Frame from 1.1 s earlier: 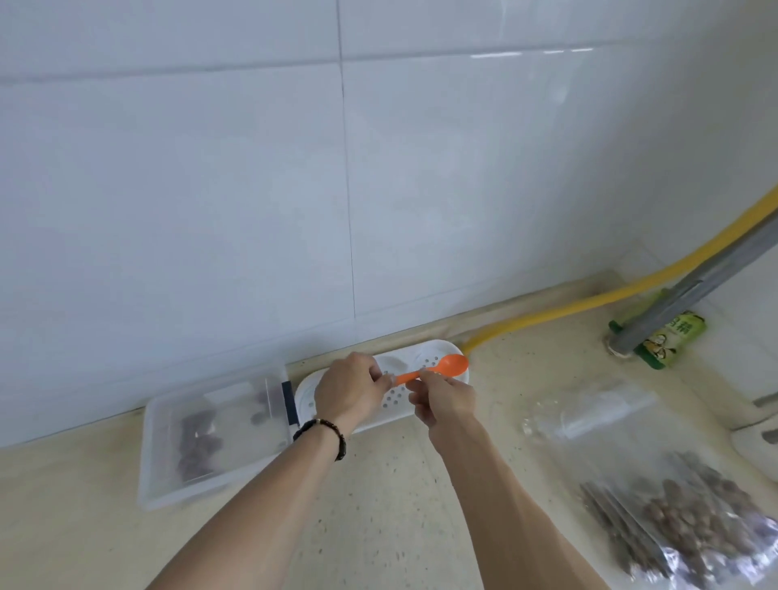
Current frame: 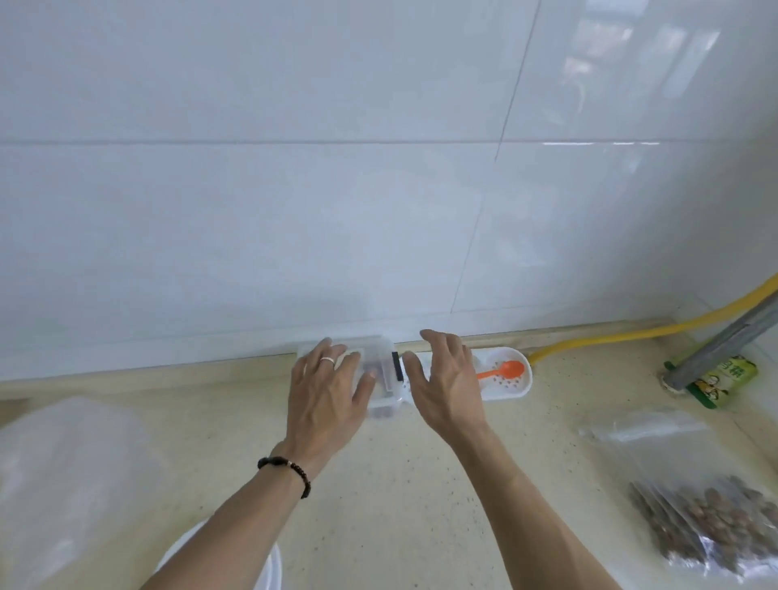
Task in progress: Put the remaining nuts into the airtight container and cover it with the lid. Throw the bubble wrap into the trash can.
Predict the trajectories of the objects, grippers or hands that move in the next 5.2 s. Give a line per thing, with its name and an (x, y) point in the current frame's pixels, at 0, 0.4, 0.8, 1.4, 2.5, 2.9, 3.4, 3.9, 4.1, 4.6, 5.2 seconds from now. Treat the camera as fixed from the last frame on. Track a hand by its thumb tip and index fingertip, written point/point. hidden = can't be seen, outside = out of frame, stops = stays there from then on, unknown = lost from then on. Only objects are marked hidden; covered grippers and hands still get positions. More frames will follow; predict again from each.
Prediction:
translucent bubble wrap: (67, 487) (67, 487) (67, 487) (98, 460) hidden hidden hidden hidden hidden hidden hidden
left hand: (365, 370)/(354, 365) (98, 468)/(102, 436) (43, 463)/(47, 411) (83, 452)/(109, 411) unknown
right hand: (408, 353)/(420, 332) (152, 428)/(184, 387) (53, 496)/(109, 438) (128, 467)/(153, 426) unknown

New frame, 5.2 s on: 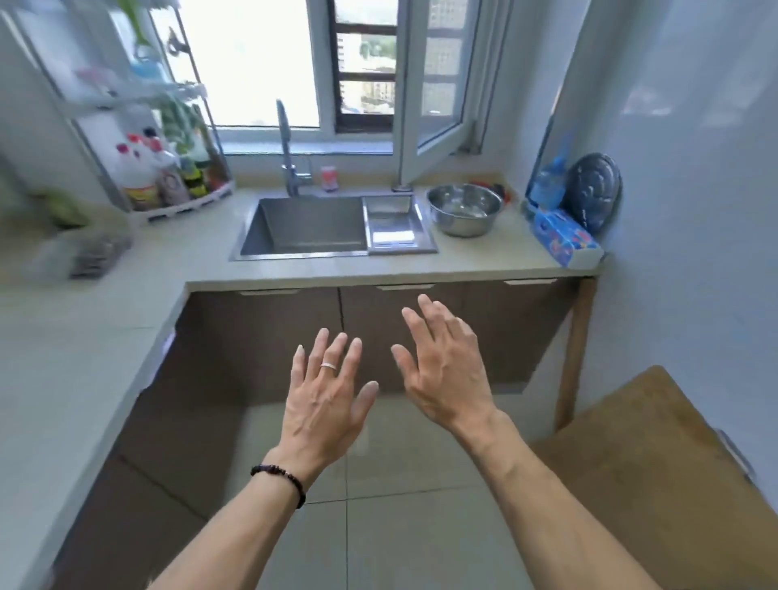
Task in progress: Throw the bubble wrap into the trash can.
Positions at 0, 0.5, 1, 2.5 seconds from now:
left hand: (371, 382)/(353, 347) (25, 438)/outside outside outside
right hand: (396, 348)/(407, 320) outside outside outside

